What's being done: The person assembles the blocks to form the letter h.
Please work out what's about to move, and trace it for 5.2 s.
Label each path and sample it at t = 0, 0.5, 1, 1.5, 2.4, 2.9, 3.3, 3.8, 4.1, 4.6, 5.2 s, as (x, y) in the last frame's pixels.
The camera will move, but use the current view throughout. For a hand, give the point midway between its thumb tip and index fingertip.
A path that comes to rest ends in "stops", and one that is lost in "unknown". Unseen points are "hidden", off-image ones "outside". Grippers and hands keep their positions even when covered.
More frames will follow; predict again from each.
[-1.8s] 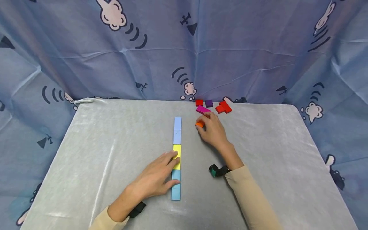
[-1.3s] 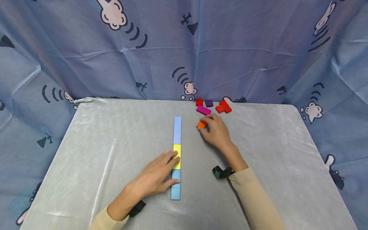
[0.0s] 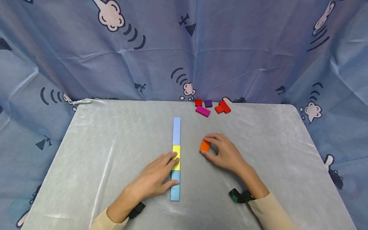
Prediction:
orange rectangular block: (205, 146) (208, 165) (210, 180) (212, 184) (214, 189) stops
right hand: (209, 145) (211, 165) (213, 180) (215, 185) (216, 190) (216, 191) (217, 191) (216, 191) (218, 189) (222, 181) (221, 166)

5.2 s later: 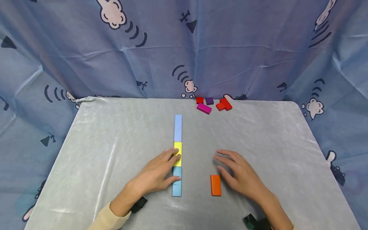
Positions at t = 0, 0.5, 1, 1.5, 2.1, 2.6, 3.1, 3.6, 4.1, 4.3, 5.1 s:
magenta rectangular block: (204, 109) (204, 109) (204, 109) (204, 109) (204, 109) (203, 109) (202, 110) (203, 113) (203, 116) (203, 117) (203, 121)
right hand: (222, 162) (218, 144) (214, 134) (210, 124) (208, 114) (207, 112) (206, 110) (205, 113) (208, 116) (207, 117) (207, 121)

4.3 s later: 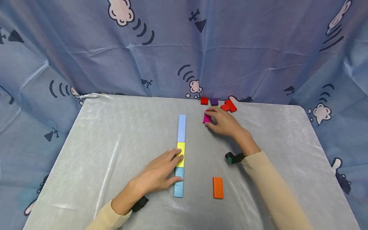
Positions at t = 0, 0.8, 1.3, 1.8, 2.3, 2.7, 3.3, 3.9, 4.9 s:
magenta rectangular block: (207, 118) (207, 122) (208, 131) (210, 143) (213, 155) (216, 160) (218, 164) (217, 167) (217, 168)
right hand: (211, 119) (211, 123) (211, 132) (213, 146) (217, 157) (219, 161) (221, 166) (221, 168) (221, 176)

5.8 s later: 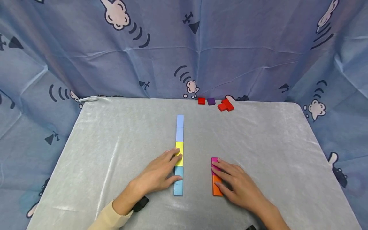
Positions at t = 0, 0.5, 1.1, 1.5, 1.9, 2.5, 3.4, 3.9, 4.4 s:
right hand: (219, 176) (221, 170) (225, 159) (227, 150) (228, 140) (230, 126) (225, 113) stops

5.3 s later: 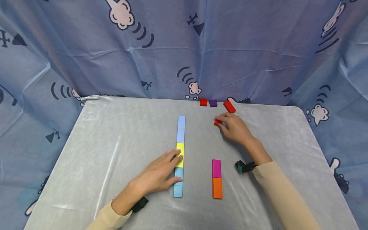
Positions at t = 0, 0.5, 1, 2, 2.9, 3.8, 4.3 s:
small red square block: (218, 122) (216, 132) (214, 139) (215, 152) (215, 156) stops
right hand: (224, 121) (221, 132) (219, 139) (219, 152) (220, 156) (221, 160) (222, 168)

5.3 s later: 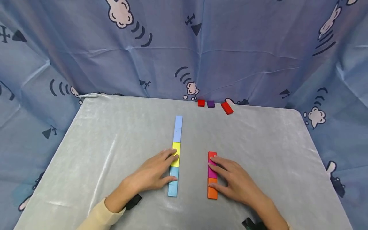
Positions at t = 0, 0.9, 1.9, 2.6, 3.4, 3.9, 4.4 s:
left hand: (184, 167) (183, 166) (183, 167) (184, 164) (192, 143) (207, 134) (218, 128)

